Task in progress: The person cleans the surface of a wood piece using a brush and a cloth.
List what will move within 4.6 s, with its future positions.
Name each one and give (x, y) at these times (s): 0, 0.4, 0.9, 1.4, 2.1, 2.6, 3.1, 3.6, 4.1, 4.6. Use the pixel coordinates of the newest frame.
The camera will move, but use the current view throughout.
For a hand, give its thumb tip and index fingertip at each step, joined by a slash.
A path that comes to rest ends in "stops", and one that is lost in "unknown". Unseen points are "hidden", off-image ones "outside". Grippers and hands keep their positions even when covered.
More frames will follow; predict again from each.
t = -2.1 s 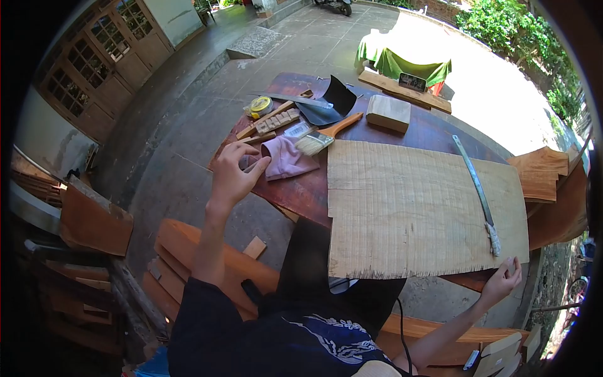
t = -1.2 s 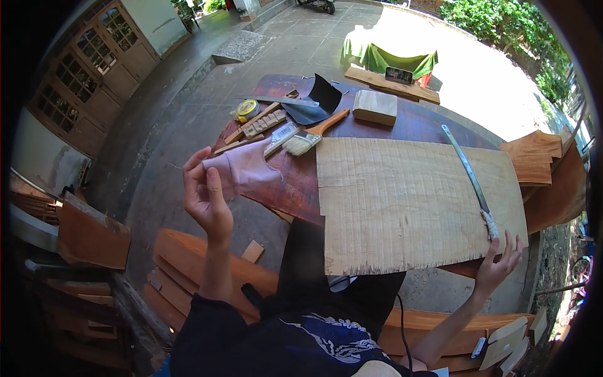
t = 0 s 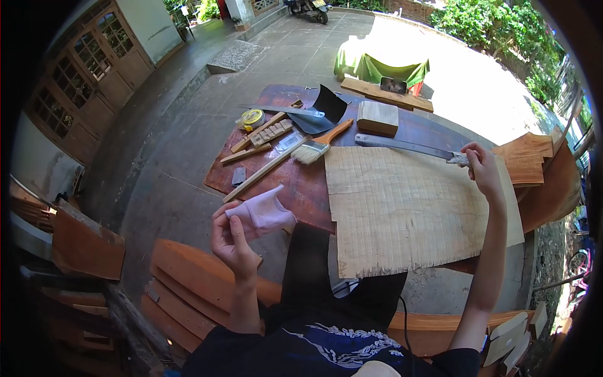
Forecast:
pink cloth: (262, 215) (286, 220) (359, 289) (348, 310) (353, 288) (350, 277) (361, 278) (356, 287) (372, 228) (385, 202)
long metal blade with wrapped handle: (415, 149) (401, 138) stops
left hand: (232, 217)/(238, 209) (267, 225)/(267, 223) (350, 287)/(358, 280) (352, 289)/(358, 282) (360, 287)/(367, 279) (356, 256)/(362, 254) (364, 266)/(371, 260) (375, 270)/(378, 268) (366, 229)/(364, 208) (371, 230)/(370, 219)
right hand: (466, 153)/(462, 153) (434, 141)/(434, 127) (371, 307)/(361, 274) (371, 321)/(387, 301) (359, 316)/(353, 295) (372, 302)/(374, 281) (374, 301)/(372, 295) (374, 315)/(375, 311) (379, 265)/(386, 257) (375, 256)/(377, 222)

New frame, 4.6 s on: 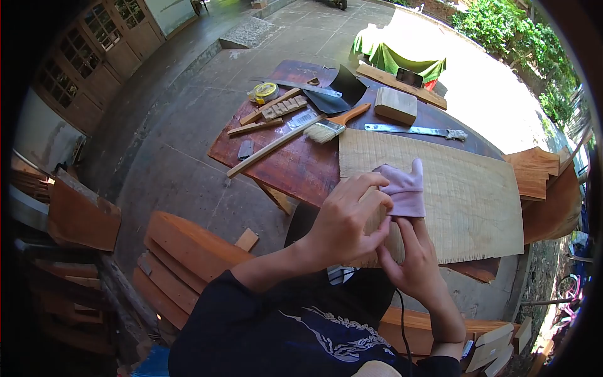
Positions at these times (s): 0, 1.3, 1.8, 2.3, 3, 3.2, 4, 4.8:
pink cloth: (401, 191) (415, 212) (408, 205) (410, 202) (406, 201) (413, 204) (452, 244) (513, 214)
left hand: (384, 219)/(385, 208) (401, 242)/(393, 224) (404, 246)/(393, 228) (403, 246)/(399, 237) (397, 255)/(396, 244) (396, 251)/(397, 245) (360, 211)/(367, 201) (358, 208)/(365, 202)
right hand: (384, 247)/(391, 212) (401, 280)/(402, 206) (376, 260)/(391, 202) (383, 248)/(405, 190) (410, 243)/(398, 190) (432, 245)/(408, 200) (422, 263)/(446, 223) (504, 206)/(510, 202)

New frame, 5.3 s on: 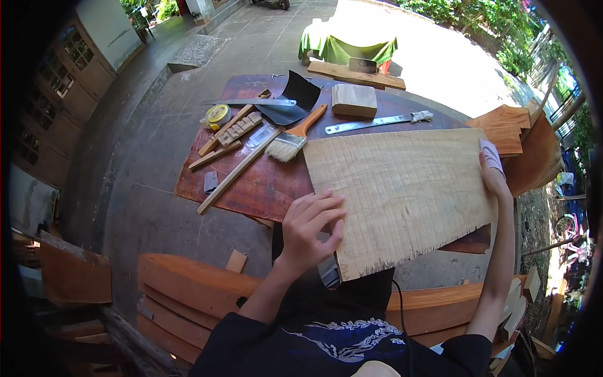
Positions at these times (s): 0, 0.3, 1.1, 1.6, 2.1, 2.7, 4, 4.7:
pink cloth: (491, 156) (445, 152) (483, 141) (479, 139) (457, 191) (454, 217) (438, 223) (413, 238)
right hand: (481, 153)/(482, 154) (432, 168)/(439, 143) (465, 133)/(472, 127) (461, 138)/(467, 124) (437, 211)/(447, 179) (439, 231)/(444, 206) (407, 248)/(428, 209) (384, 276)/(397, 233)

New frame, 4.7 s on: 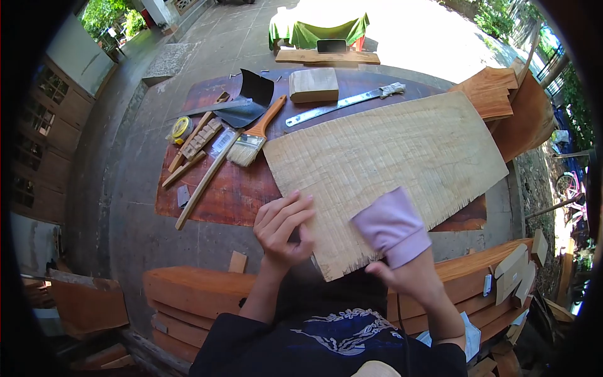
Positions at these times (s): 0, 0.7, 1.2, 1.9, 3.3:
pink cloth: (392, 226) (447, 129) (319, 150) (427, 111) (394, 231)
left hand: (300, 222)/(309, 213) (299, 225)/(303, 203) (302, 223)/(255, 188) (303, 224)/(264, 185) (299, 224)/(284, 188)
right hand: (364, 271)/(374, 223) (424, 133)/(433, 121) (294, 199)/(296, 169) (419, 121)/(417, 106) (363, 281)/(372, 222)

